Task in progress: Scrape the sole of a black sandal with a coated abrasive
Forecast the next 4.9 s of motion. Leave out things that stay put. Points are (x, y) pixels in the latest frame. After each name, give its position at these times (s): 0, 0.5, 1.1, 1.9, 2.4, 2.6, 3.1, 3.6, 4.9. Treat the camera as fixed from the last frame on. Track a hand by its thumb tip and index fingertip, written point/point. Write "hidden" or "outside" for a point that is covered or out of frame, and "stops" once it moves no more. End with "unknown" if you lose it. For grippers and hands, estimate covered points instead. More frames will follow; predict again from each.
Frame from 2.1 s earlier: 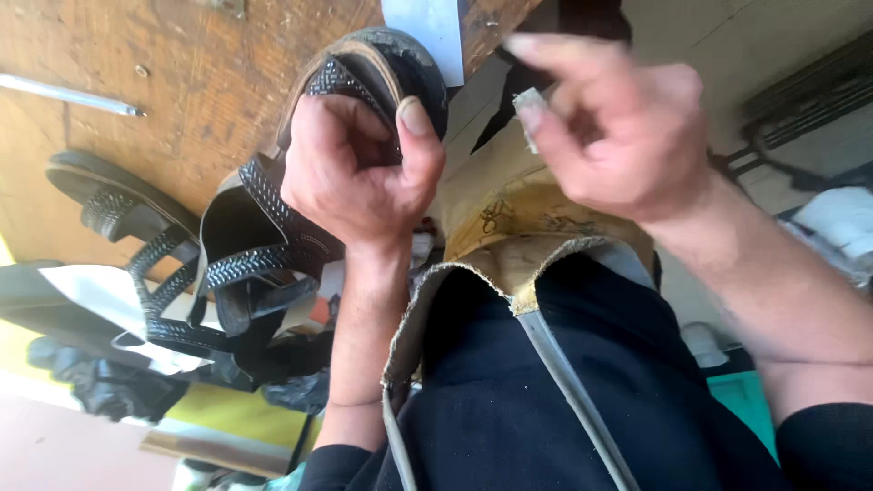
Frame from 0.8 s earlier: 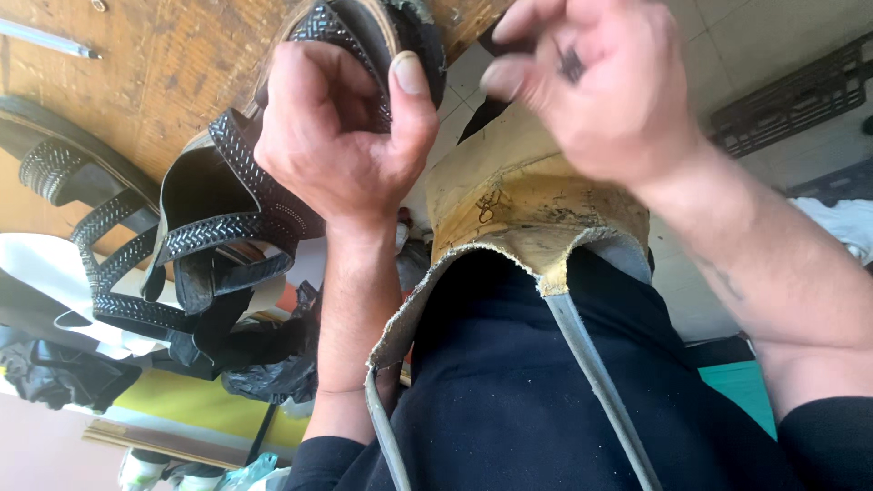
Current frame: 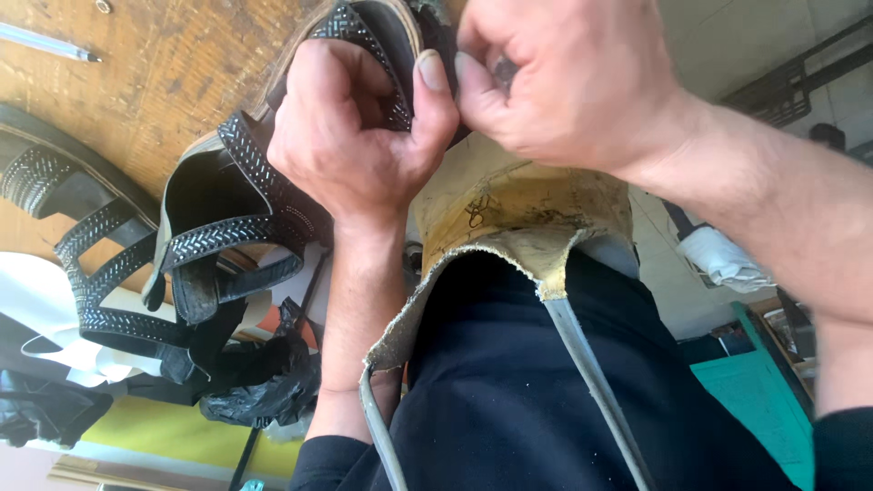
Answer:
black woven-strap sandal: (277, 150) (274, 142) (285, 139) (264, 151) (269, 144) (281, 134) (317, 138) (277, 143) (229, 129)
small folded piece of sandpaper: (503, 70) (531, 61) (583, 80) (516, 41) (622, 25) (610, 50) (587, 96) (565, 73) outside
left hand: (426, 55)/(376, 97) (422, 52)/(372, 96) (423, 49)/(377, 94) (423, 53)/(369, 94) (425, 52)/(370, 88) (423, 50)/(383, 85) (431, 44)/(384, 89) (420, 43)/(377, 89) (410, 25)/(365, 74)
right hand: (460, 59)/(484, 63) (474, 65)/(487, 78) (513, 60)/(509, 46) (470, 31)/(492, 44) (549, 28)/(569, 66) (576, 68)/(571, 116) (573, 119)/(558, 88) (553, 70)/(523, 54) outside

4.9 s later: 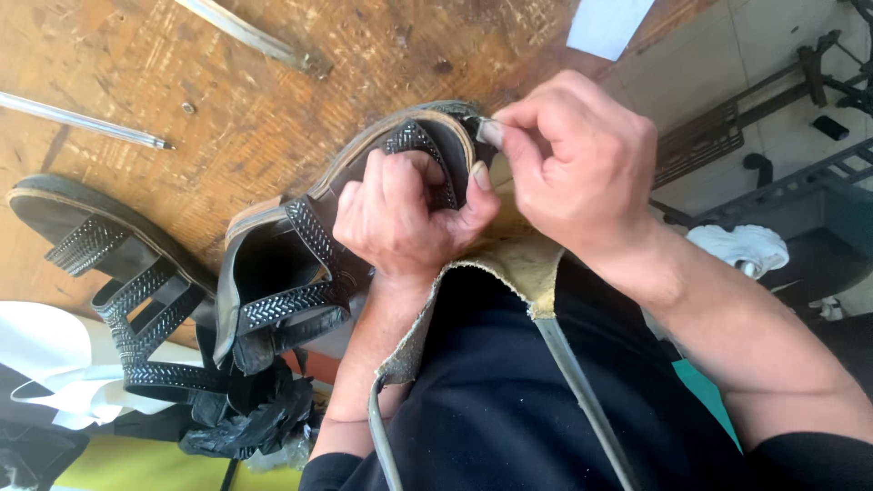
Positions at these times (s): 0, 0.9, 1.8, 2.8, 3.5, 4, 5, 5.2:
black woven-strap sandal: (330, 235) (344, 222) (352, 227) (342, 222) (353, 225) (354, 219) (360, 215) (362, 212)
small folded piece of sandpaper: (487, 131) (464, 108) (480, 123) (459, 109) (540, 162) (490, 137) (494, 146) (491, 138)
left hand: (478, 167)/(431, 187) (486, 166)/(436, 182) (483, 160)/(436, 177) (484, 163)/(435, 181) (508, 187)/(449, 194) stops
right hand: (489, 111)/(503, 130) (474, 89)/(499, 116) (474, 113)/(517, 129) (467, 93)/(504, 118) (532, 156)/(551, 156) (504, 119)/(517, 136) (498, 128)/(527, 157) (493, 124)/(526, 155)

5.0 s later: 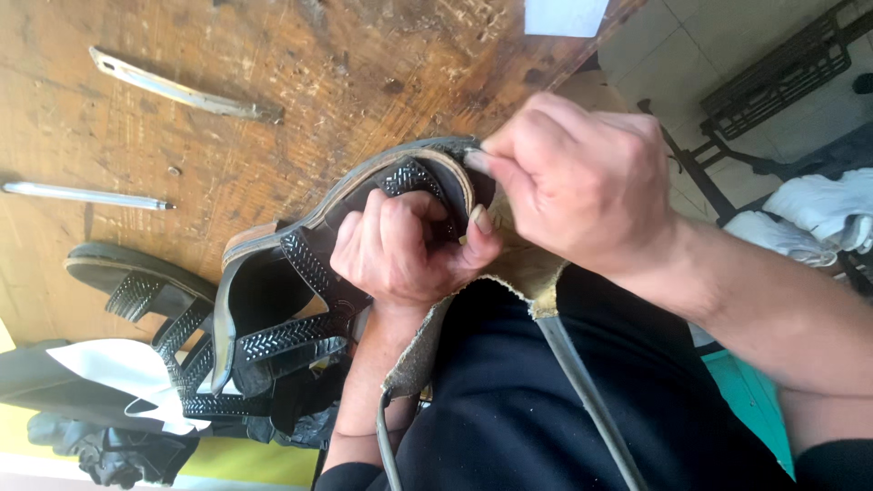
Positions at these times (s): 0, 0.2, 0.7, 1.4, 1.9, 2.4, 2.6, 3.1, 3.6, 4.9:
black woven-strap sandal: (331, 259) (331, 258) (340, 259) (345, 267) (343, 268) (331, 276) (322, 276) stops
small folded piece of sandpaper: (473, 158) (463, 154) (488, 161) (491, 172) (597, 130) (492, 152) (487, 147) hidden hidden (447, 81)
left hand: (485, 215)/(433, 224) (483, 212)/(431, 223) (487, 213)/(434, 222) (487, 213)/(437, 222) (489, 212)/(431, 229) (484, 212)/(427, 231) (483, 215)/(428, 230) (476, 217)/(421, 231) stops
right hand: (477, 136)/(511, 166) (463, 138)/(506, 167) (490, 142)/(522, 167) (475, 150)/(521, 175) (568, 109)/(587, 87) (478, 152)/(488, 166) (477, 146)/(496, 155) (467, 155)/(509, 141) unknown

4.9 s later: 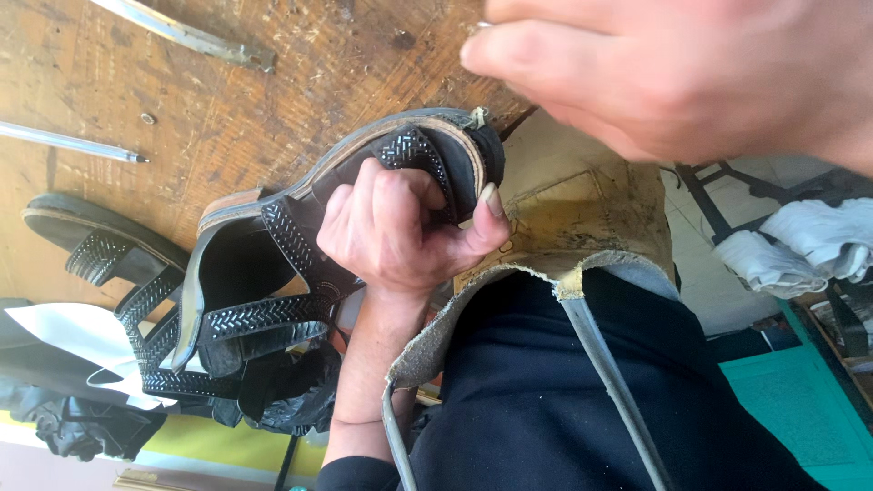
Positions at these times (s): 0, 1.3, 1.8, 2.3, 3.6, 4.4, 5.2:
left hand: (494, 194)/(429, 207) (495, 199)/(427, 208) (487, 196)/(425, 208) (483, 196)/(420, 209) (474, 194)/(418, 206) (472, 204)/(415, 213) (508, 159)/(426, 194)
right hand: (493, 82)/(490, 65) (480, 74)/(516, 67) (492, 86)/(527, 99) (447, 102)/(505, 99) (441, 96)/(492, 113) (452, 31)/(469, 16) outside

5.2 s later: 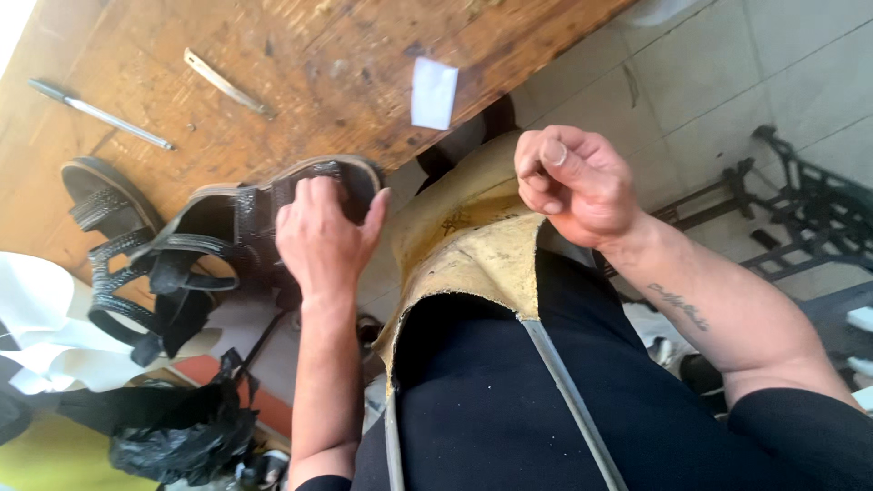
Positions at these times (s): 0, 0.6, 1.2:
left hand: (387, 195)/(341, 202) (407, 243)/(388, 237) outside
right hand: (549, 146)/(528, 170) (704, 209)/(707, 211) (817, 85)/(829, 84)

